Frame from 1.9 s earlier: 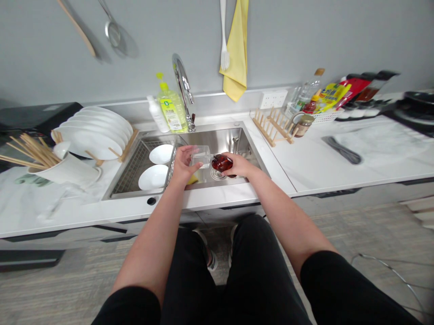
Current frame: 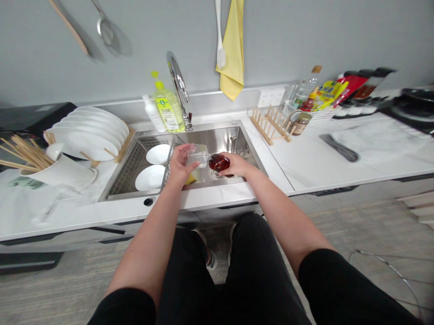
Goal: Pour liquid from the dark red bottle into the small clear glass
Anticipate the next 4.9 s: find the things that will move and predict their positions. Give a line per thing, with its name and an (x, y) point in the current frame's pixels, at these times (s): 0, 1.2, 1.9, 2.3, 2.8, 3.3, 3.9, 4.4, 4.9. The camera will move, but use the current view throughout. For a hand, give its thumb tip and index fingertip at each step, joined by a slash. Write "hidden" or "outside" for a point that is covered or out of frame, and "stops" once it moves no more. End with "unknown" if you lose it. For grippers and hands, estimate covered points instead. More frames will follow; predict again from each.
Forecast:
left hand: (201, 164)/(188, 147) (202, 164)/(190, 146) (202, 164)/(190, 146) (202, 164)/(191, 145) (203, 163)/(191, 144) (203, 162)/(192, 143) (204, 161)/(193, 141) (205, 159)/(195, 139) (206, 159)/(195, 138)

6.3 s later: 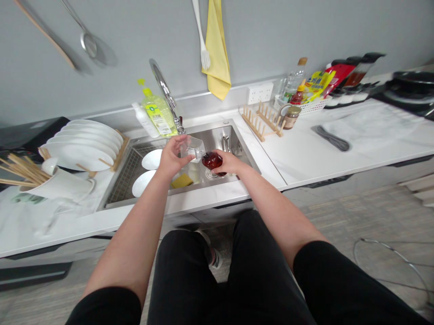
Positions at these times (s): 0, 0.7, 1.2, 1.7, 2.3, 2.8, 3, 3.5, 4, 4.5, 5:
clear square glass bottle: (193, 149) (194, 149) (194, 147) (194, 147) (195, 146) (195, 145) (195, 145) (195, 144) (196, 143) stops
left hand: (196, 158)/(186, 138) (197, 157)/(186, 138) (198, 156)/(188, 136) (197, 156)/(189, 135) (197, 155)/(191, 135) (197, 154)/(191, 134) (197, 153)/(192, 133) (197, 153)/(193, 132) (198, 151)/(194, 130) (200, 151)/(197, 130) (200, 151)/(198, 129)

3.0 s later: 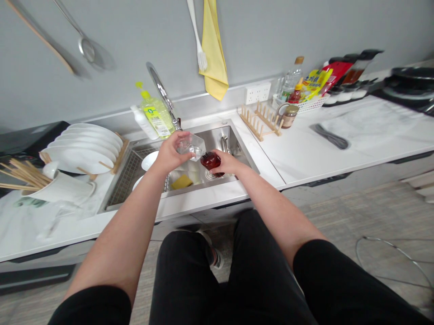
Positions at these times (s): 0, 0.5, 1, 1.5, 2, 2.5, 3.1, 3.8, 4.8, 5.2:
left hand: (195, 154)/(190, 135) (195, 154)/(191, 134) (196, 152)/(192, 132) (198, 152)/(194, 131) (198, 152)/(195, 130) (198, 152)/(196, 130) (198, 151)/(196, 129) (199, 151)/(197, 129) (193, 154)/(183, 139) (190, 157)/(180, 144)

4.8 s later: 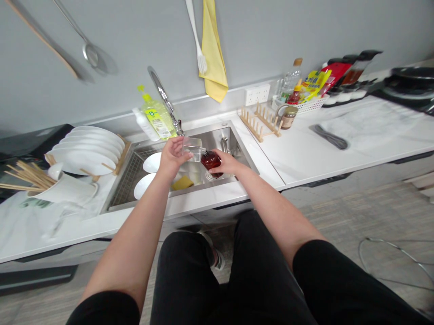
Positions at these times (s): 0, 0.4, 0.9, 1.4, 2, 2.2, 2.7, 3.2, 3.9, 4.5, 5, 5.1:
clear square glass bottle: (192, 149) (187, 151) (186, 151) (188, 152) (186, 155) (186, 156) (167, 170) (161, 197) (162, 211) stops
dark red bottle: (211, 162) (211, 162) (210, 162) (210, 163) (211, 163) (211, 163) (212, 160) (217, 160) (215, 190) stops
small black bottle cap: hidden hidden hidden hidden hidden hidden (143, 211) (143, 211) (143, 211) (142, 211) (164, 185) (181, 178)
left hand: (193, 156)/(183, 140) (190, 159)/(180, 145) (190, 159)/(179, 145) (191, 160)/(179, 145) (189, 164)/(181, 149) (187, 165)/(180, 152) (177, 178)/(169, 166) (176, 204)/(170, 187) (175, 214)/(168, 196) (144, 214)/(139, 206) (155, 194)/(157, 185) (176, 181)/(180, 173)
right hand: (209, 173)/(208, 155) (209, 173)/(207, 155) (209, 174)/(207, 156) (209, 174)/(207, 157) (209, 174)/(207, 156) (208, 174)/(207, 155) (208, 172)/(208, 151) (210, 173)/(213, 147) (207, 203)/(212, 174) stops

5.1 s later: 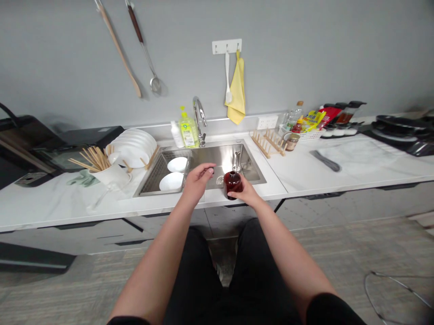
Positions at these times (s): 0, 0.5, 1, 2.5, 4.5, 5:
dark red bottle: (233, 184) (234, 183) (235, 186) (241, 187) hidden (94, 201)
small black bottle cap: (212, 171) (228, 172) (234, 173) (244, 172) hidden (78, 198)
left hand: (214, 169)/(214, 166) (234, 174)/(234, 172) (234, 176)/(238, 176) (241, 177)/(238, 164) unknown
right hand: (227, 195)/(230, 175) (228, 194)/(230, 175) (228, 194)/(231, 175) (234, 194)/(237, 173) (206, 206)/(209, 174) (197, 205)/(203, 175)

